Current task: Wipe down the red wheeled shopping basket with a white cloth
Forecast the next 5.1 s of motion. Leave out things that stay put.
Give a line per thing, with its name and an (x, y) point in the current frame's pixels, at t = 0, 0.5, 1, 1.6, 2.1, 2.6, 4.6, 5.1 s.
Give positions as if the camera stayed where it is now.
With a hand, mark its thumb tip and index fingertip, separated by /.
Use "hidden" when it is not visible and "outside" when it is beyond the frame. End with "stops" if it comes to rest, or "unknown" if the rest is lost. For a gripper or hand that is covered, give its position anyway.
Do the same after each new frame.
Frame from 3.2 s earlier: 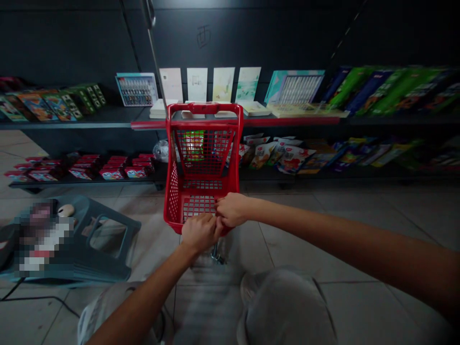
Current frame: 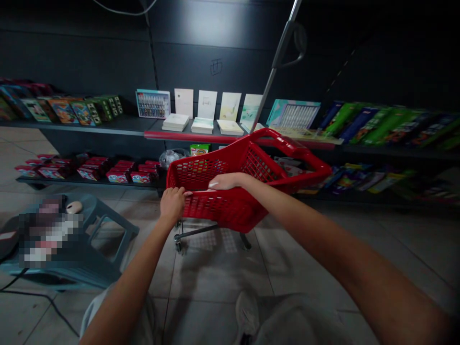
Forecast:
white cloth: (213, 186) (225, 181) (215, 180) (218, 177) (225, 178) (259, 199) hidden hidden
left hand: (189, 193)/(184, 196) (187, 189)/(187, 192) (186, 186)/(183, 189) (188, 186)/(189, 186) (184, 184)/(183, 182) (183, 186)/(185, 189) (186, 191)/(188, 189) (187, 190)/(188, 189)
right hand: (215, 189)/(217, 195) (215, 178)/(219, 184) (215, 182)/(215, 185) (221, 188)/(214, 181) (231, 195)/(219, 184) (250, 200)/(262, 195) unknown

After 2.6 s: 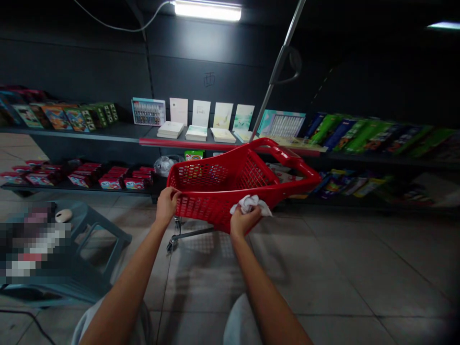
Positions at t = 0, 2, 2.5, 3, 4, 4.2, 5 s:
white cloth: (251, 205) hidden hidden (235, 223) (237, 203) (301, 201) (256, 183)
left hand: (178, 193)/(179, 195) (181, 197)/(183, 196) (181, 197)/(183, 196) (186, 198)/(183, 195) (183, 202)/(175, 188) (183, 203)/(175, 187) (182, 205)/(165, 187)

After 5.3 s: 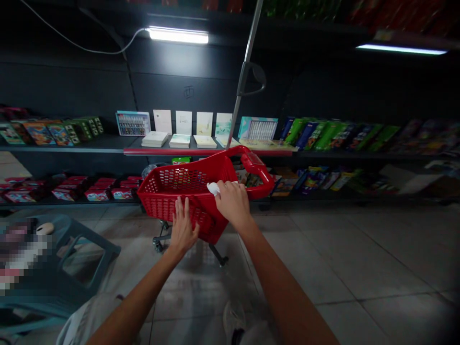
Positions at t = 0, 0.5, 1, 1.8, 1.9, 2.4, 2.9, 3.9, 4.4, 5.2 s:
red wheeled shopping basket: (195, 195) (187, 194) (174, 193) (169, 193) (169, 192) (171, 193) (169, 192) (168, 204) (160, 211) (168, 211)
white cloth: (213, 188) (182, 195) (185, 196) (220, 160) (222, 160) (208, 181) (162, 207) (203, 168) (207, 181) (254, 126)
left hand: (194, 220)/(185, 197) (204, 223)/(196, 204) (189, 222)/(171, 199) (170, 221)/(155, 199) (170, 221)/(155, 199) (169, 219)/(155, 198) (168, 216)/(149, 196) (147, 225)/(129, 201) (100, 230)/(95, 203) (187, 202)/(184, 194)
right hand: (218, 193)/(218, 189) (189, 206)/(184, 196) (194, 198)/(187, 193) (228, 157)/(223, 154) (230, 159)/(226, 154) (214, 189)/(208, 181) (157, 227)/(156, 210) (206, 174)/(200, 170) (205, 186)/(203, 187) (264, 138)/(277, 121)

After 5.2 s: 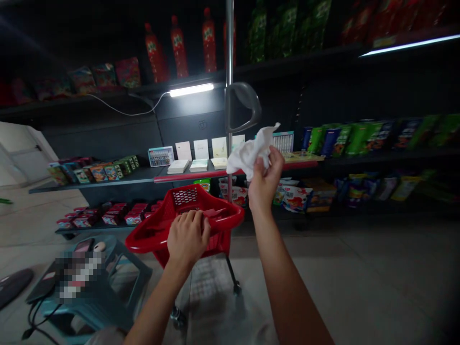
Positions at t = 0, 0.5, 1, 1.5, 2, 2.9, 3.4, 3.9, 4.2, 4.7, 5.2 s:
red wheeled shopping basket: (190, 225) (183, 223) (183, 227) (194, 220) (198, 220) (201, 216) (201, 212) (204, 210) stops
white cloth: (252, 153) (224, 163) (196, 185) (177, 220) (173, 219) (251, 206) (220, 224) (206, 224) (196, 225) (247, 213) (191, 220)
left hand: (205, 218)/(203, 211) (177, 222)/(184, 218) (157, 224)/(167, 218) (132, 211)/(145, 205) (160, 217)/(159, 210) (169, 218)/(165, 211) (172, 215)/(170, 208) (176, 213)/(173, 207) (177, 210)/(175, 205) stops
right hand: (261, 162)/(271, 147) (226, 170)/(227, 156) (204, 189)/(203, 183) (183, 228)/(179, 222) (182, 226)/(175, 220) (250, 214)/(251, 208) (224, 221)/(225, 219) unknown

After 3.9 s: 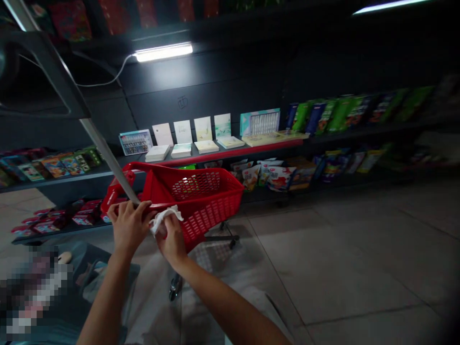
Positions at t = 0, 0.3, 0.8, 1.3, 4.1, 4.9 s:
white cloth: (192, 219) (181, 221) (237, 200) (174, 216) (193, 247) (230, 200)

